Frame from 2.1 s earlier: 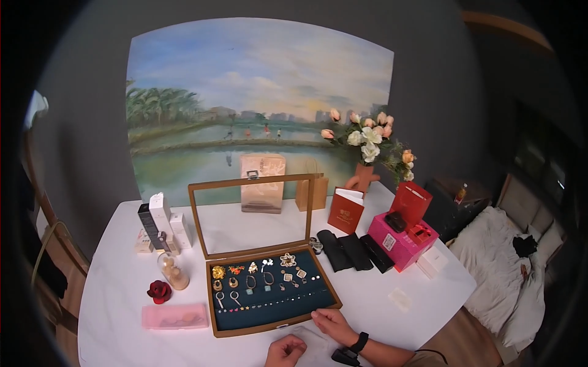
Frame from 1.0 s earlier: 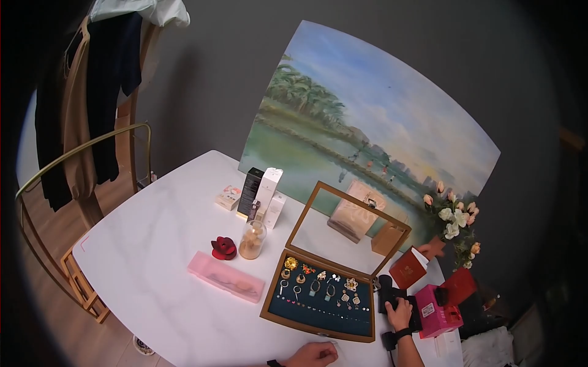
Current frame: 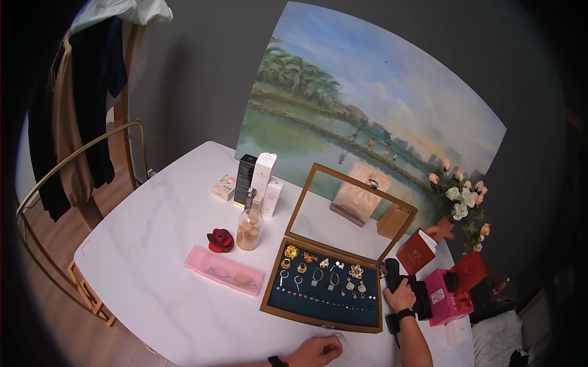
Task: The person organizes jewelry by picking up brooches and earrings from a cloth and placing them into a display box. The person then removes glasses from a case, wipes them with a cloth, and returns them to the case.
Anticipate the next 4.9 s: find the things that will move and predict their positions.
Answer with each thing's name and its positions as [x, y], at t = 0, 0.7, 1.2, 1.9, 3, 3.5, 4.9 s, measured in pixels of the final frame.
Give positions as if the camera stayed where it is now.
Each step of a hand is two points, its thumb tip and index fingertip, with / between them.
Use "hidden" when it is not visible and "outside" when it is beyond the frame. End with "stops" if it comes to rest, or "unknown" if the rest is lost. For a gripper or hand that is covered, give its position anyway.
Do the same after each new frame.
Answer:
black leather glasses case: [402, 286] [409, 278] [335, 334] [348, 337] [344, 349] [343, 340] [340, 356]
left hand: [340, 349]/[337, 351] [337, 353]/[340, 347] [332, 350]/[336, 340] [337, 349]/[336, 330] [336, 357]/[331, 336] [316, 342]/[321, 347] [323, 346]/[323, 340]
right hand: [386, 291]/[403, 283] [404, 295]/[417, 286] [337, 358]/[352, 332] [349, 353]/[345, 335] outside/[325, 360] [349, 355]/[338, 348] outside/[325, 359]

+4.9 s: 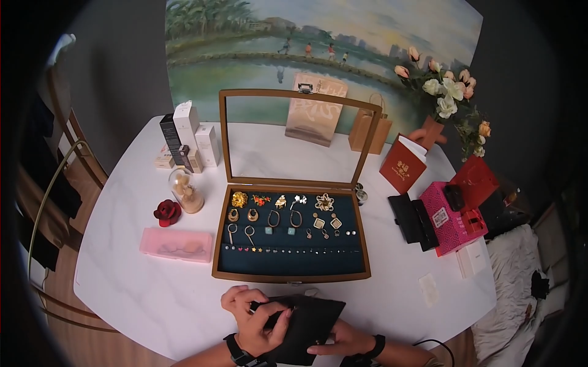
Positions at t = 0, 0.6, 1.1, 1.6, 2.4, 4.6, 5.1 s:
black leather glasses case: [303, 328] [307, 315] [311, 307] [311, 309] [312, 311] hidden [313, 323]
left hand: [284, 315]/[278, 308] [294, 320]/[291, 311] [295, 316]/[292, 301] [294, 317]/[277, 299] [293, 320]/[293, 314] [294, 321]/[292, 318] [280, 303]/[277, 303]
right hand: [309, 350]/[298, 326] [309, 338]/[302, 314] [312, 331]/[310, 305] [312, 332]/[309, 305] [312, 333]/[311, 305] [319, 326]/[316, 300] [326, 310]/[331, 291]

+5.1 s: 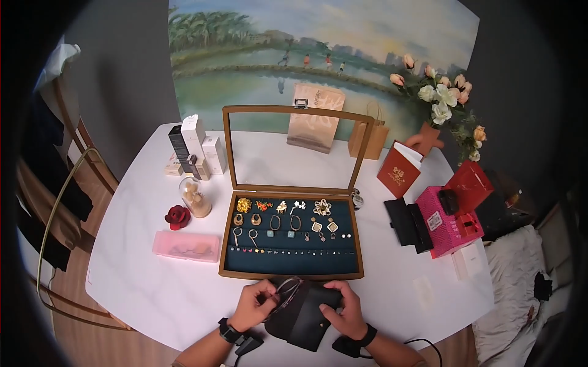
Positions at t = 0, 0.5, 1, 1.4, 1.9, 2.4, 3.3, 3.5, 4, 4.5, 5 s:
black leather glasses case: [305, 316] [289, 325] [294, 348] stops
purple-framed eyeglasses: [287, 293] [289, 296] [290, 294] [283, 310] [285, 319] [298, 304] [303, 300] [299, 300] [293, 297] [273, 325] [312, 291]
white cleaning cloth: hidden [310, 293] [310, 293] [310, 293] [310, 293] [310, 293] [310, 293] [310, 293] [310, 293] [313, 297] [326, 299]
left hand: [280, 299]/[276, 299] [277, 301]/[276, 301] [275, 302]/[280, 299] [280, 306]/[288, 305] [284, 315]/[290, 314] [276, 305]/[281, 301] [276, 301]/[273, 296] [268, 294]/[264, 292] [259, 285]/[257, 285] [261, 291]/[263, 293] [273, 282]/[272, 285]
right hand: [320, 306]/[325, 289] [311, 314]/[318, 301] [312, 314]/[315, 305] [308, 316]/[310, 307] [304, 319]/[305, 309] [315, 307]/[319, 301] [331, 293]/[329, 292] [331, 294]/[328, 293] [330, 299]/[327, 291] [321, 304]/[323, 300] [349, 294]/[330, 281]

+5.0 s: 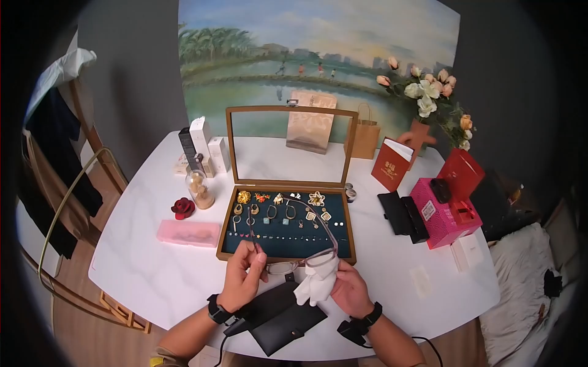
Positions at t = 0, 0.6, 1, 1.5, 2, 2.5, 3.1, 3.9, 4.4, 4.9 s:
purple-framed eyeglasses: [300, 264] [291, 241] [314, 254] [334, 261] [331, 252] [334, 262] [316, 255] [324, 261] [324, 264] [326, 266]
white cleaning cloth: [316, 280] [316, 269] [312, 276] [317, 274] [320, 266] [312, 274] [305, 272] [340, 250] [333, 256] [346, 254]
left hand: [262, 253]/[262, 257] [289, 273]/[285, 272] [301, 290]/[299, 284] [303, 294]/[304, 287] [305, 292]/[303, 285] [308, 298]/[307, 294] [303, 292]/[299, 289] [303, 291]/[299, 289] [303, 294]/[301, 289] [302, 296]/[302, 291]
right hand: [338, 272]/[319, 260] [333, 270]/[320, 253] [314, 283]/[309, 265] [319, 278]/[318, 290] [330, 272]/[331, 276] [318, 280]/[316, 266] [314, 280]/[316, 267] [348, 260]/[346, 244] [337, 264]/[333, 253] [349, 254]/[351, 244]

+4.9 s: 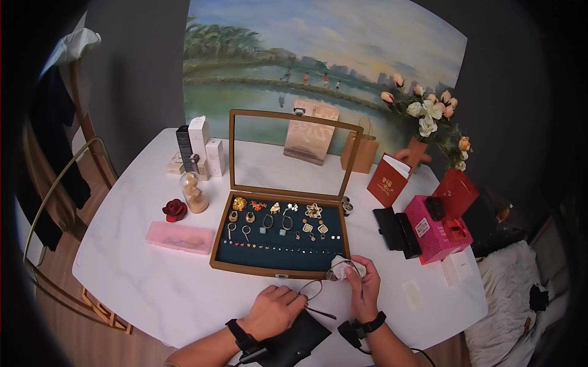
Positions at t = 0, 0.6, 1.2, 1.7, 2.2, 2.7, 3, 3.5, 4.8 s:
black leather glasses case: [295, 340] [295, 340] [295, 340] [295, 340] [295, 340] [295, 340] [295, 340] [287, 338] [280, 306]
purple-framed eyeglasses: [325, 279] [319, 272] [325, 286] [311, 303] [304, 289] [304, 295] [306, 290] [323, 282] [299, 296]
white cleaning cloth: [346, 268] [378, 264] [367, 268] stops
left hand: [299, 308]/[300, 304] [288, 290]/[289, 287] [298, 298]/[292, 297] [299, 310]/[290, 310] [285, 286]/[287, 294] [296, 298]/[293, 299] [288, 294]/[282, 286] [268, 315]/[270, 309] [270, 272]/[264, 278]
right hand: [348, 268]/[350, 258] [375, 263]/[376, 257] [362, 268]/[345, 266] [334, 294]/[334, 298] [328, 290]/[329, 292] [314, 304]/[314, 299] [318, 301]/[319, 300] [321, 301]/[314, 299] [304, 313]/[309, 308]

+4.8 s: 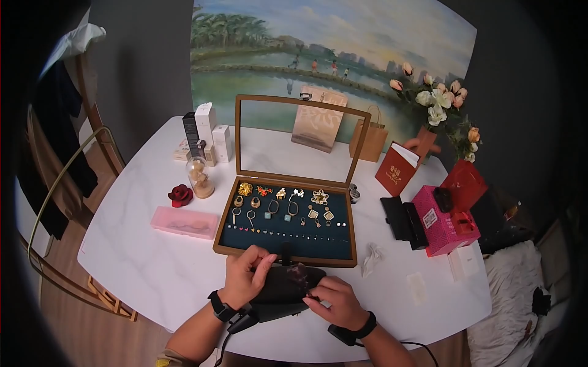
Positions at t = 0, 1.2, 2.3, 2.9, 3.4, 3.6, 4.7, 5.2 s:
black leather glasses case: [280, 292] [282, 293] [304, 283] [291, 279] [289, 271] [285, 269] [295, 288] [300, 289]
purple-framed eyeglasses: [301, 283] [285, 297] hidden hidden hidden hidden hidden hidden
left hand: [272, 257]/[266, 262] [275, 263]/[267, 265] [286, 288]/[289, 269] [267, 276]/[275, 276] [267, 284]/[263, 267] [262, 271]/[260, 258] [282, 283]/[294, 279] [296, 300]/[296, 286]
right hand: [305, 301]/[311, 295] [307, 305]/[300, 300] [310, 298]/[311, 292] [309, 305]/[320, 288] [334, 286]/[349, 254] [338, 283]/[339, 263] [309, 293]/[306, 275] [308, 296]/[306, 277]

